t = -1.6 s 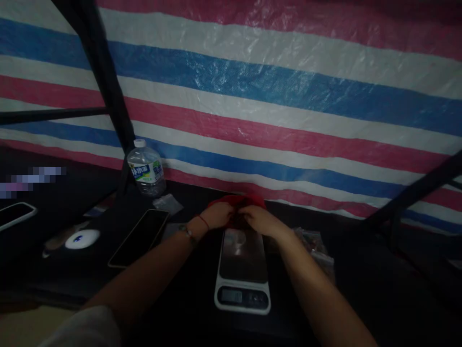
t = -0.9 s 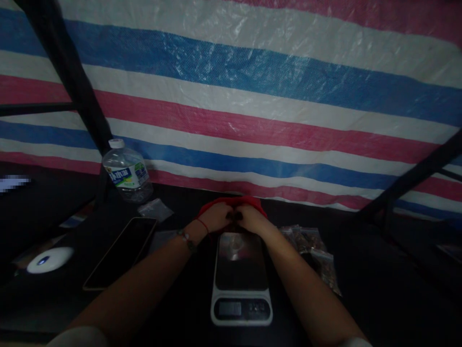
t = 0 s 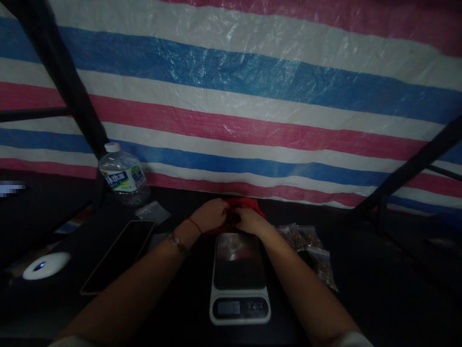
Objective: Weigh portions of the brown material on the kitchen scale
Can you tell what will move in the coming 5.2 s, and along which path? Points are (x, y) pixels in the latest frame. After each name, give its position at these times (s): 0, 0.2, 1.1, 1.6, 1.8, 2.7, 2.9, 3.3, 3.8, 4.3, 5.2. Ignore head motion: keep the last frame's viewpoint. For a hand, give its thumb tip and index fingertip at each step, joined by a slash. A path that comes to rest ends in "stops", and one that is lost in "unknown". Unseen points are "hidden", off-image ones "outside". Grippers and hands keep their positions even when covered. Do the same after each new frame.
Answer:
small clear cup: (233, 245) (232, 242) (220, 212) (224, 214) (225, 216) (222, 209) (221, 207) (221, 208) (223, 210) stops
left hand: (226, 212)/(229, 215) (236, 234)/(234, 233) (225, 215)/(225, 210) (227, 218)/(227, 211) (228, 221)/(228, 216) (225, 212)/(225, 204) (224, 210)/(222, 202) (224, 210)/(222, 203) (227, 215)/(225, 205) (229, 217)/(228, 209) (229, 218)/(230, 208)
right hand: (235, 225)/(229, 217) (231, 226)/(226, 217) (228, 228)/(225, 216) (237, 217)/(231, 213) (235, 211)/(232, 206) (235, 211)/(227, 208) (225, 223)/(218, 212) (234, 221)/(229, 215) (238, 223)/(232, 221) (238, 211)/(233, 209) (232, 207)/(223, 205)

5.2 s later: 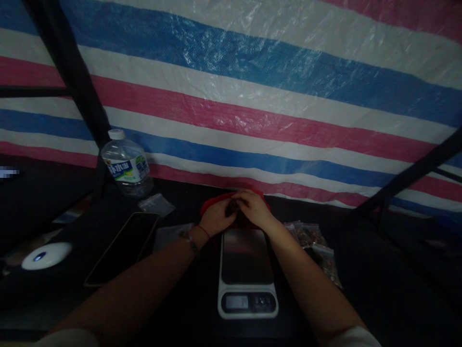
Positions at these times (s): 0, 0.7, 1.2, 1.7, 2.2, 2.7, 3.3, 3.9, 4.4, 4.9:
small clear cup: (231, 207) (231, 208) (233, 206) (232, 205) (233, 205) (245, 218) (246, 247) stops
left hand: (235, 213)/(236, 203) (234, 213)/(236, 198) (233, 211)/(235, 196) (231, 211)/(233, 193) (233, 213)/(232, 192) (223, 208)/(229, 190) (226, 214)/(232, 213) (228, 215)/(233, 215) (220, 211)/(223, 212) unknown
right hand: (239, 201)/(230, 200) (237, 204)/(231, 202) (240, 199)/(234, 198) (233, 208)/(230, 196) (234, 207)/(229, 194) (247, 225)/(238, 206) (270, 222)/(262, 219) (274, 224)/(263, 216) (269, 224)/(261, 217) (270, 222)/(263, 211)

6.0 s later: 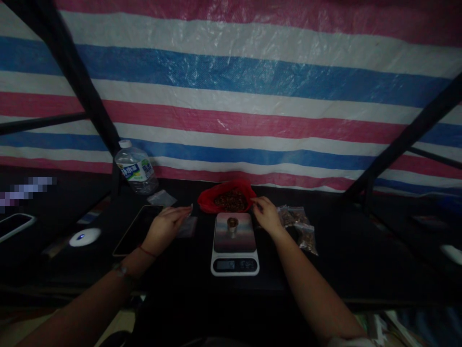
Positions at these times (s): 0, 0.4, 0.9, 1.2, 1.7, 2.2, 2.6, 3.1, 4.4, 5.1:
small clear cup: (232, 226) (232, 226) (232, 226) (232, 226) (232, 226) (232, 226) (232, 226) (232, 226) (234, 199) (224, 196)
small clear zip bag: (185, 211) (225, 190) (216, 183) (220, 191) (222, 189) (210, 186) (212, 187) (214, 195) (216, 200) (216, 201)
left hand: (188, 216)/(193, 212) (224, 193)/(230, 189) (219, 196)/(219, 191) (220, 201)/(222, 202) (218, 197)/(219, 200) (217, 196)/(217, 200) (220, 202)/(223, 197) (220, 202)/(216, 187) (223, 206)/(221, 195) (226, 208)/(224, 195)
right hand: (255, 204)/(249, 200) (225, 192)/(226, 196) (218, 191)/(219, 195) (219, 198)/(221, 202) (224, 198)/(225, 203) (226, 193)/(219, 195) (223, 196)/(217, 195) (228, 191)/(224, 192) (235, 205)/(230, 198) (224, 202)/(220, 191)

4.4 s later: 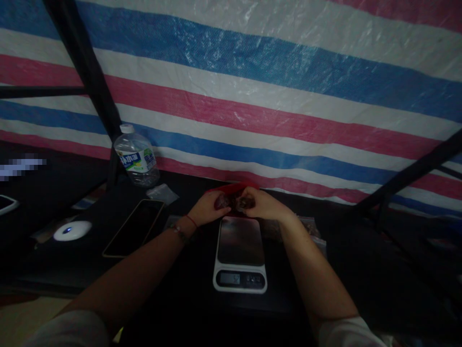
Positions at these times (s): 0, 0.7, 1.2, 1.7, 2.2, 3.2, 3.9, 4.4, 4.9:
small clear cup: (244, 203) (233, 199) (239, 199) (234, 226) stops
small clear zip bag: (222, 201) (223, 203) (215, 196) (207, 189) (212, 191) stops
left hand: (230, 210)/(228, 197) (234, 213)/(232, 197) (223, 199)/(220, 186) (214, 192)/(207, 179) (216, 195)/(214, 182) (213, 195)/(212, 182) (213, 196)/(213, 199) (215, 196)/(221, 190) (216, 194)/(215, 186)
right hand: (245, 210)/(239, 202) (232, 206)/(229, 193) (242, 207)/(233, 198) (236, 208)/(228, 198) (222, 206)/(217, 201) (222, 206)/(217, 204) (237, 196)/(230, 191) unknown

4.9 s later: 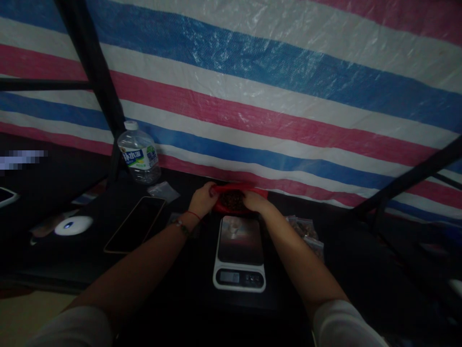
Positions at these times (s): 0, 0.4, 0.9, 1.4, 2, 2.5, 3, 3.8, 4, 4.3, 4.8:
small clear cup: (234, 226) (234, 226) (234, 225) (224, 200) stops
small clear zip bag: (213, 191) (218, 205) hidden hidden hidden hidden hidden hidden hidden hidden hidden
left hand: (217, 193)/(216, 185) (223, 208)/(225, 205) (234, 233)/(239, 222) (229, 203)/(229, 199) stops

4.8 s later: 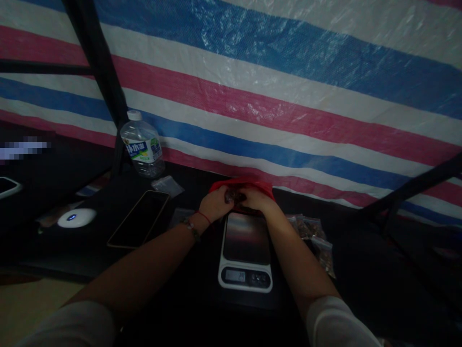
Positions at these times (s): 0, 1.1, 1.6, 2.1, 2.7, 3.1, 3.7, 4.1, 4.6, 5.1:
right hand: (240, 203)/(234, 196) (238, 194)/(230, 189) (236, 192)/(228, 190) (242, 186)/(229, 183) (241, 202)/(236, 194) (248, 199)/(241, 197) (236, 188)/(231, 188) (243, 188)/(236, 188) (248, 200)/(242, 200) (235, 188)/(228, 188)

